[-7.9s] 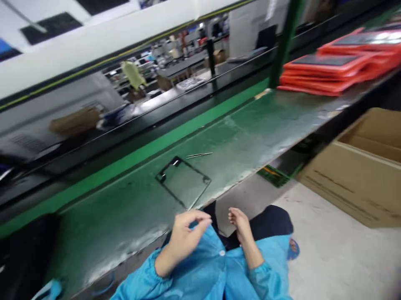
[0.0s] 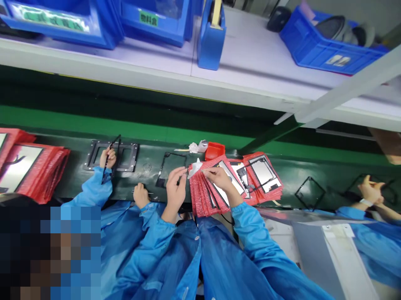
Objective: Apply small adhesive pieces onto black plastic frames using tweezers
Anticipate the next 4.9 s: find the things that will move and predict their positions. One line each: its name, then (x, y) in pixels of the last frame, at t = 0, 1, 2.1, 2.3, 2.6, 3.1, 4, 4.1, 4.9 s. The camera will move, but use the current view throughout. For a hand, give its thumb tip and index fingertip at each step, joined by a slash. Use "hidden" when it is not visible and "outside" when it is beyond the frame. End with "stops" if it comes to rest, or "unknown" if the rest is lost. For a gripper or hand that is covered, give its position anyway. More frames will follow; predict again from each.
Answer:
small white cleaning cloth: (195, 167) (214, 178) (216, 173) (216, 171) (217, 171) (220, 162) (217, 157) (217, 157) (208, 148)
small solvent bottle with metal cap: (203, 146) (203, 146) (203, 146) (203, 146) (203, 146) (203, 146) (205, 146) (206, 146) (200, 155)
left hand: (182, 174)/(182, 170) (211, 173)/(212, 171) (217, 175)/(210, 173) (219, 175)/(213, 172) (221, 172)/(213, 170) (206, 143)/(203, 137) (209, 147)/(207, 143) (209, 147)/(207, 143) (203, 154)/(200, 150)
right hand: (202, 172)/(202, 173) (222, 181)/(216, 179) (224, 170)/(211, 171) (220, 173)/(214, 168) (219, 170)/(214, 168) (221, 161)/(219, 161) (219, 158)/(217, 158) (219, 157)/(217, 158) (205, 151)/(207, 149)

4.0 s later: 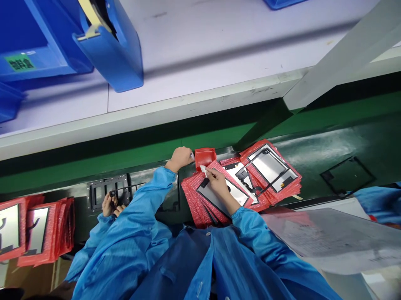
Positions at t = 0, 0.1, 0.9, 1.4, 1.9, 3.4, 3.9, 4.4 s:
small white cleaning cloth: (204, 169) (204, 169) (194, 159) (197, 160) (197, 161) (192, 161) (194, 160) hidden
small solvent bottle with metal cap: (190, 156) (191, 156) (189, 167) (190, 165) (187, 164) (191, 162) (185, 162) (172, 173)
left hand: (194, 158)/(191, 153) (194, 158)/(191, 153) (190, 167)/(187, 162) (189, 178)/(187, 172) (183, 163)/(182, 159) (194, 159)/(191, 155) (185, 163)/(184, 159) (171, 174)/(168, 169)
right hand: (205, 171)/(205, 169) (205, 170)/(205, 168) (190, 164)/(194, 160) (195, 162)/(198, 159) (195, 164)/(197, 160) (194, 169)/(196, 163) (192, 162)/(193, 158) unknown

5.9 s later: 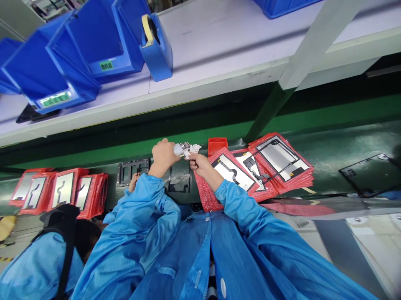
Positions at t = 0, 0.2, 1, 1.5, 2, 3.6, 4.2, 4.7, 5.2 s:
black plastic frame: (179, 177) (179, 177) (179, 177) (179, 177) (179, 177) (179, 177) hidden hidden (170, 204)
small white cleaning cloth: (187, 154) (187, 154) (185, 154) (191, 150) (197, 145) (215, 157) (211, 165) (197, 181) (200, 288)
small solvent bottle with metal cap: (179, 149) (179, 150) (177, 149) (178, 147) (185, 150) (201, 151) (198, 154) stops
left hand: (178, 154)/(172, 149) (178, 154)/(172, 149) (177, 153)/(170, 148) (181, 151)/(175, 147) (189, 148)/(189, 145) (205, 150)/(203, 147) unknown
right hand: (187, 150)/(185, 153) (188, 150)/(185, 153) (185, 150)/(183, 153) (192, 147)/(190, 149) (199, 151)/(196, 145) (216, 162)/(217, 159) (211, 170)/(213, 166) (200, 187)/(198, 179) outside/(199, 271)

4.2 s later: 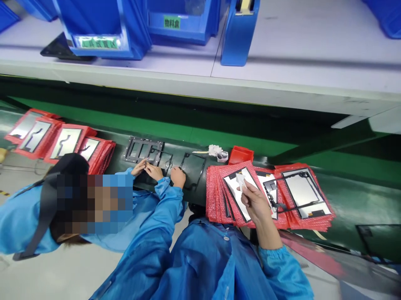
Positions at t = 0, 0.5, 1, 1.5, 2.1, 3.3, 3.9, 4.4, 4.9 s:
black plastic frame: hidden hidden (177, 201) (158, 293) outside outside outside (33, 134) (38, 130)
small white cleaning cloth: (241, 181) (224, 195) outside outside outside outside outside outside outside
right hand: (242, 188)/(241, 182) (228, 204)/(224, 191) outside outside outside outside outside outside outside

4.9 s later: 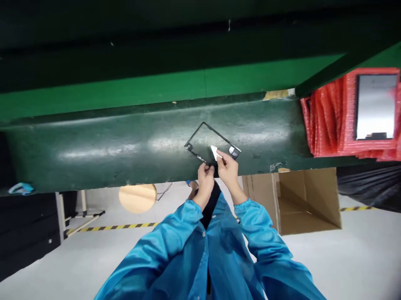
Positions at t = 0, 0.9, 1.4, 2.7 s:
black plastic frame: (212, 147) (214, 145) (214, 143) (211, 137)
small white cleaning cloth: (215, 152) (206, 130) (204, 131) (198, 141)
left hand: (212, 167)/(209, 164) (191, 153)/(193, 144) (193, 156)/(194, 146) (193, 155)/(200, 126)
right hand: (219, 157)/(215, 152) (213, 137)/(207, 130) (212, 137)/(206, 132) (207, 146)/(199, 143)

